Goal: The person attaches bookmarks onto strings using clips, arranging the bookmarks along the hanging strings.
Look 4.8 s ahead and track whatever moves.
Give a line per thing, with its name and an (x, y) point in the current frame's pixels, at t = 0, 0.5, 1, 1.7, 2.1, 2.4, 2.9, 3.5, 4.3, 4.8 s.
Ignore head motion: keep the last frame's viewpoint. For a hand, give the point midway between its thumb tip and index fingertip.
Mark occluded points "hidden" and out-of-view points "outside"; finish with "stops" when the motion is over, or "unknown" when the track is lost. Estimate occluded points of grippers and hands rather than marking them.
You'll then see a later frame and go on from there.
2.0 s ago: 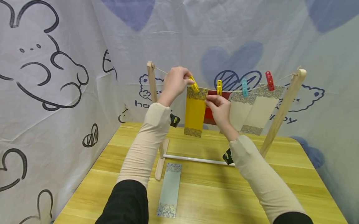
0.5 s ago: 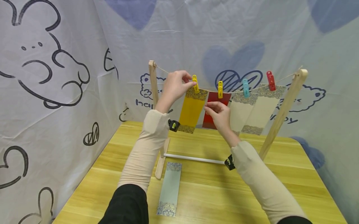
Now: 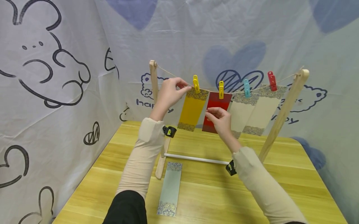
left hand: (188, 89) (186, 96) (181, 106) (173, 117) (168, 126) (166, 132) (160, 142) (155, 152) (146, 164) (145, 168)
right hand: (204, 111) (205, 115) (205, 120) (204, 127) (203, 131) (201, 134) (199, 138) (193, 146) (188, 156) (181, 162)

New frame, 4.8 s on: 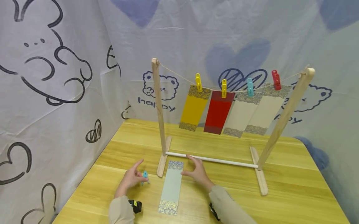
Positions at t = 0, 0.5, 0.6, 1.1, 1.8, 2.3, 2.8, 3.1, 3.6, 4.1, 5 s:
pale green bookmark: (172, 187) (172, 187) (172, 187) (172, 187) (182, 191) (183, 191) (185, 197) (183, 195) (183, 191) (185, 185) (189, 181)
light blue clip: (145, 177) (145, 177) (145, 177) (146, 177) (146, 177) (146, 177) (146, 177) (146, 177) (146, 175) (145, 172) (151, 172)
left hand: (146, 166) (147, 171) (147, 172) (148, 173) (146, 174) (147, 174) (147, 174) (147, 174) (147, 173) (147, 168) (153, 167)
right hand: (182, 161) (179, 167) (179, 167) (179, 169) (184, 170) (184, 170) (186, 171) (187, 173) (188, 169) (192, 161) (194, 160)

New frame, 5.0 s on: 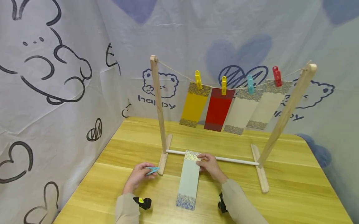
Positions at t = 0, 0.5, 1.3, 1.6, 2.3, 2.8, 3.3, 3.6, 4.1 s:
pale green bookmark: (189, 179) (190, 177) (189, 174) (188, 171) (184, 163) (182, 155) (180, 142) (177, 136) (174, 130)
light blue clip: (152, 170) (157, 166) (158, 163) (159, 160) (158, 149) (158, 140) (157, 131) (155, 126) (156, 118)
left hand: (154, 165) (158, 161) (159, 159) (159, 156) (156, 145) (156, 136) (154, 127) (153, 122) (153, 114)
right hand: (195, 158) (196, 155) (194, 152) (194, 149) (190, 142) (187, 134) (186, 123) (184, 118) (182, 113)

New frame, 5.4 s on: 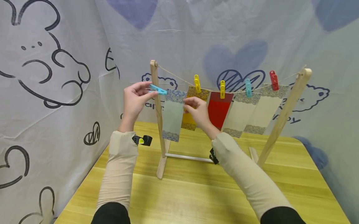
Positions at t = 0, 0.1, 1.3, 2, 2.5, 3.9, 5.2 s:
pale green bookmark: (173, 116) (174, 115) (174, 108) (176, 109) (175, 108) stops
light blue clip: (158, 90) (158, 89) (165, 70) (169, 68) (170, 70) (172, 71) (172, 76)
left hand: (155, 89) (155, 87) (163, 69) (168, 65) (169, 66) (172, 69) (172, 73)
right hand: (182, 103) (182, 103) (181, 97) (184, 98) stops

